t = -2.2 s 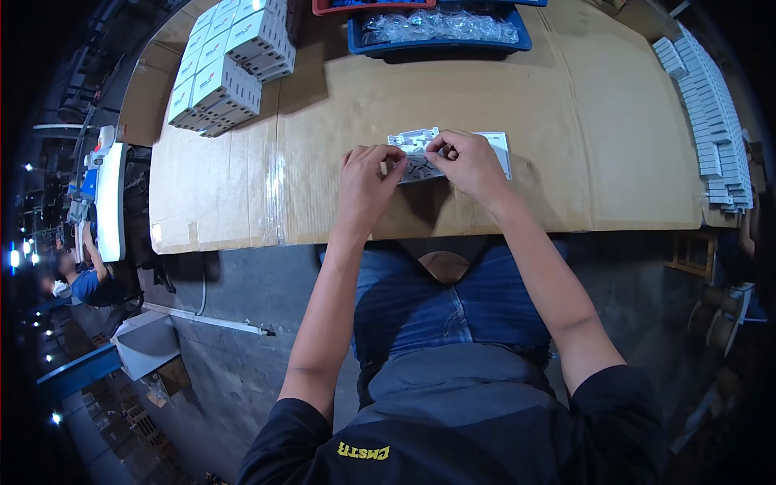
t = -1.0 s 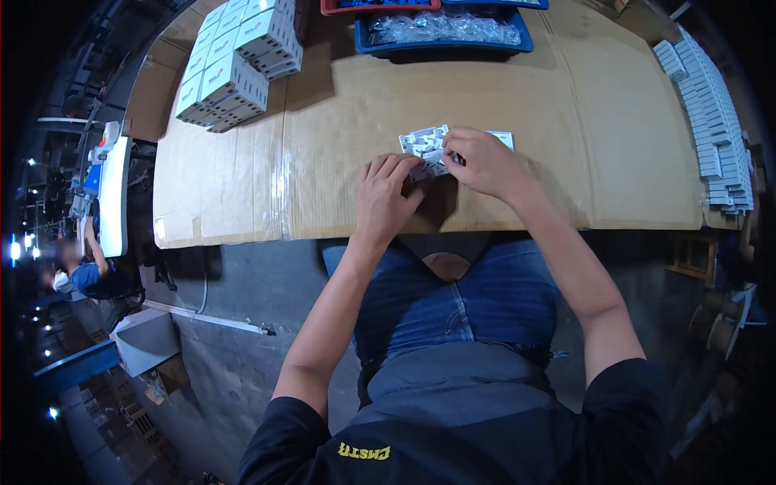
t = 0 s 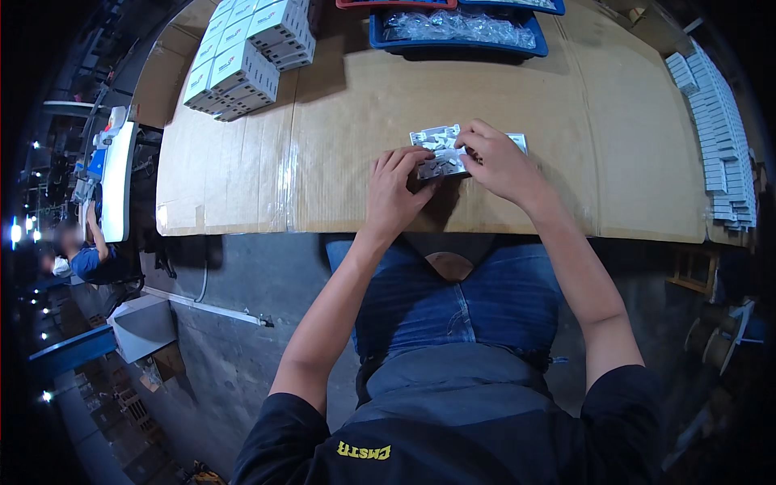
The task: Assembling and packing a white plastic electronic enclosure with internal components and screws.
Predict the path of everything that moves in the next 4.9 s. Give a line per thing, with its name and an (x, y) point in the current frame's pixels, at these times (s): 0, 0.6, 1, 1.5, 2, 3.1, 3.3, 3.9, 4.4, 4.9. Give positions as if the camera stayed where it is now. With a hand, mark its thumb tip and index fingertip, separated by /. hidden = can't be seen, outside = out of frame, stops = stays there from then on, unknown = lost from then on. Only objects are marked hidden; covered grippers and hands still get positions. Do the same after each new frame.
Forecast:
white plastic enclosure base: (438, 153) (440, 152) (440, 154) (446, 158) (448, 158) (443, 155) (443, 154) (450, 156) stops
small blue connector: hidden hidden hidden hidden outside (617, 41) (626, 55) (491, 115) (436, 141) (432, 143)
left hand: (435, 182)/(429, 159) (441, 182)/(412, 133) (444, 184)/(414, 136) (453, 187)/(422, 142) (456, 186)/(426, 145) (444, 186)/(418, 136) (442, 187)/(417, 138) (444, 183)/(412, 130) (445, 186)/(421, 136) (444, 185)/(421, 136)
right hand: (466, 155)/(461, 146) (475, 126)/(475, 118) outside outside outside (605, 61)/(636, 67) (627, 71)/(645, 59) (496, 122)/(492, 96) (439, 153)/(441, 135) (438, 155)/(438, 140)

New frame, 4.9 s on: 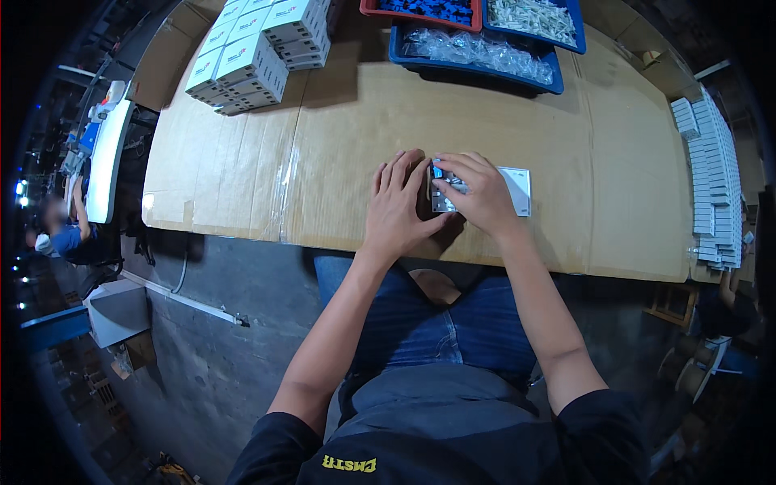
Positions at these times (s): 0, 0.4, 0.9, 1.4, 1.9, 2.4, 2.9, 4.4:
white plastic enclosure base: (451, 189) (452, 188) (451, 189) (452, 187) (453, 184) (437, 212) (452, 223) (437, 229)
white square enclosure lid: (510, 192) (510, 192) (510, 192) (510, 192) (505, 190) (558, 194) (525, 198) (509, 204)
small blue connector: (438, 170) (440, 168) (439, 168) (438, 166) (434, 167) (440, 186) (475, 208) (463, 245)
small clear bag of screws: (450, 187) (450, 187) (450, 187) (450, 187) (450, 187) (439, 215) (449, 225) (434, 226)
left hand: (444, 213)/(428, 160) (444, 214)/(429, 161) (444, 215)/(427, 161) (443, 213)/(428, 160) (448, 211)/(424, 159) (418, 214)/(433, 175) (415, 198)/(453, 181) (389, 194)/(458, 187)
right hand: (442, 182)/(444, 167) (445, 180)/(447, 168) (444, 179)/(443, 166) (445, 194)/(442, 170) (521, 222)/(518, 181) (590, 201)/(563, 183) (550, 210)/(528, 177) (547, 202)/(496, 183)

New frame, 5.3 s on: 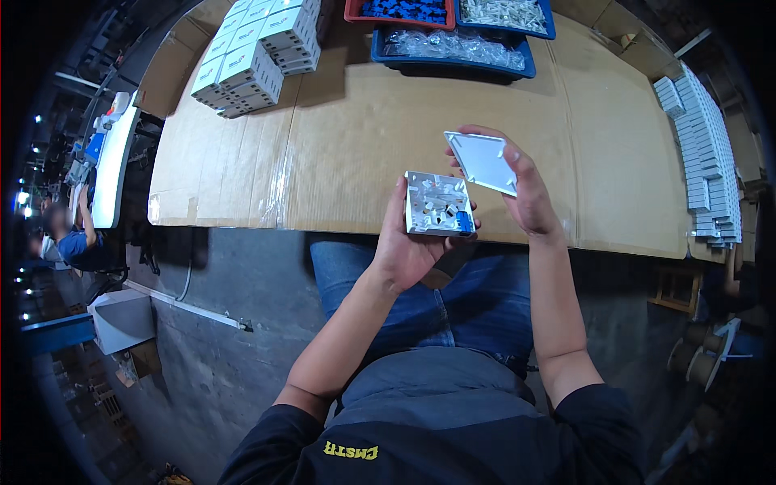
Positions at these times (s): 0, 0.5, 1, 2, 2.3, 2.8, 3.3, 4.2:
white plastic enclosure base: (438, 205) (437, 205) (429, 204) (427, 200) (431, 203) (433, 204) (423, 210) (448, 194)
white square enclosure lid: (483, 162) (444, 170) (419, 176) (431, 186) (435, 188) (436, 189) (423, 192) (455, 202)
small blue connector: (464, 222) (462, 221) (457, 212) (454, 208) (456, 211) (456, 213) hidden hidden
left hand: (397, 179)/(456, 181) (395, 182)/(451, 181) (397, 181)/(441, 176) (403, 179)/(442, 175) (408, 178)/(445, 178) (410, 181)/(447, 180) (394, 178)/(438, 180) (443, 196)/(454, 195)
right hand: (510, 144)/(462, 132) (452, 170)/(431, 158) (426, 173)/(416, 171) (412, 177)/(409, 183) (413, 179)/(412, 188) (420, 180)/(413, 185) (429, 202)/(415, 172) (447, 215)/(476, 150)

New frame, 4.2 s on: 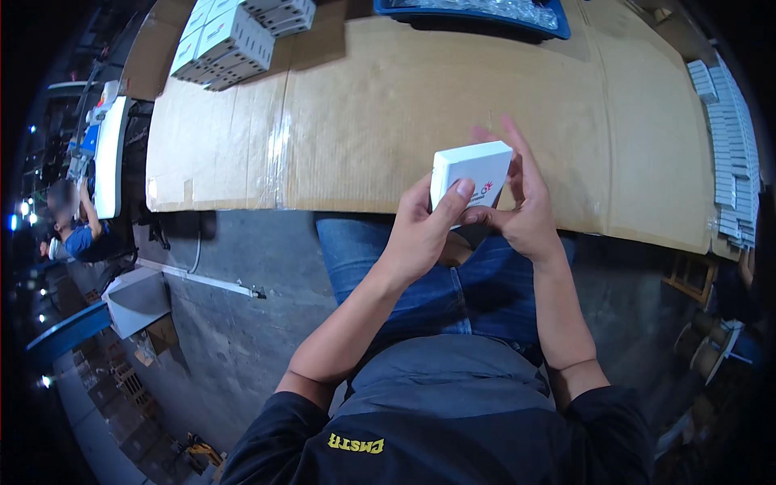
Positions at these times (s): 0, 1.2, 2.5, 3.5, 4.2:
white plastic enclosure base: (469, 173) (496, 179) (485, 199) stops
white square enclosure lid: (478, 187) (493, 192) (484, 214) stops
left hand: (463, 179)/(477, 174) (479, 213)/(479, 155) (473, 228)/(478, 184) (471, 213)/(474, 182) (460, 222)/(468, 187)
right hand: (468, 200)/(503, 121) (490, 207)/(505, 153) (488, 233)/(495, 185) (483, 217)/(494, 178) (477, 220)/(491, 177)

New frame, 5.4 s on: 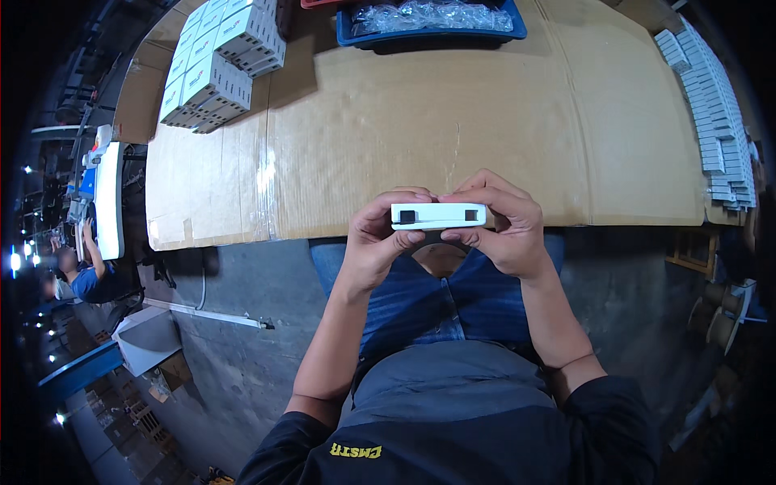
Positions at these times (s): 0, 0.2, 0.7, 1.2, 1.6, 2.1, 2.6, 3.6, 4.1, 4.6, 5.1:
white plastic enclosure base: (439, 215) (440, 208) (446, 211) (442, 196) (456, 197) (465, 168) (518, 211) (637, 144) (687, 101) (679, 76) (684, 74)
white square enclosure lid: (439, 227) (440, 219) (446, 221) (451, 211) (461, 207) (474, 178) (504, 205) (633, 140) (686, 97) (677, 73) (682, 71)
right hand: (446, 242)/(445, 204) (450, 233)/(447, 199) (449, 230)/(447, 195) (465, 194)/(465, 175) (485, 189)/(477, 161) (447, 210)/(485, 146) (478, 235)/(527, 166) (619, 166)/(638, 139) (676, 98)/(697, 107) (669, 70)/(683, 82) (672, 71)/(681, 82)

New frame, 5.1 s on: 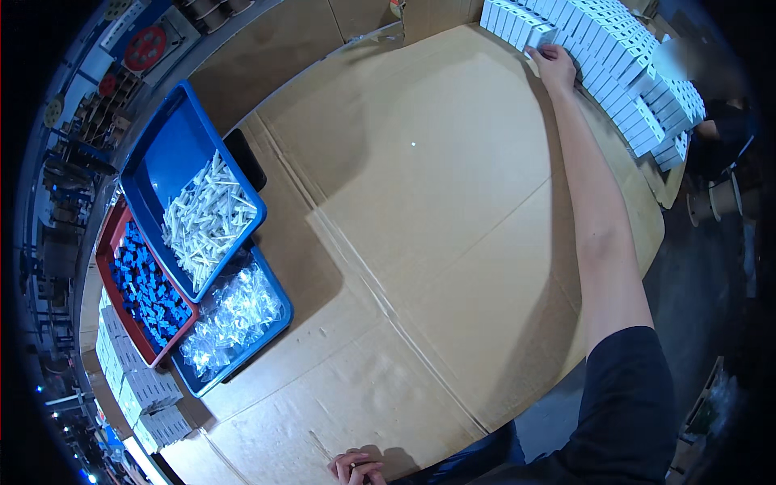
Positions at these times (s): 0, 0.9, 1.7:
left hand: (373, 468)/(378, 466) (371, 466)/(376, 464) (357, 459)/(353, 455)
right hand: (526, 48)/(545, 50) (525, 57)/(547, 53) (403, 451)/(397, 446)

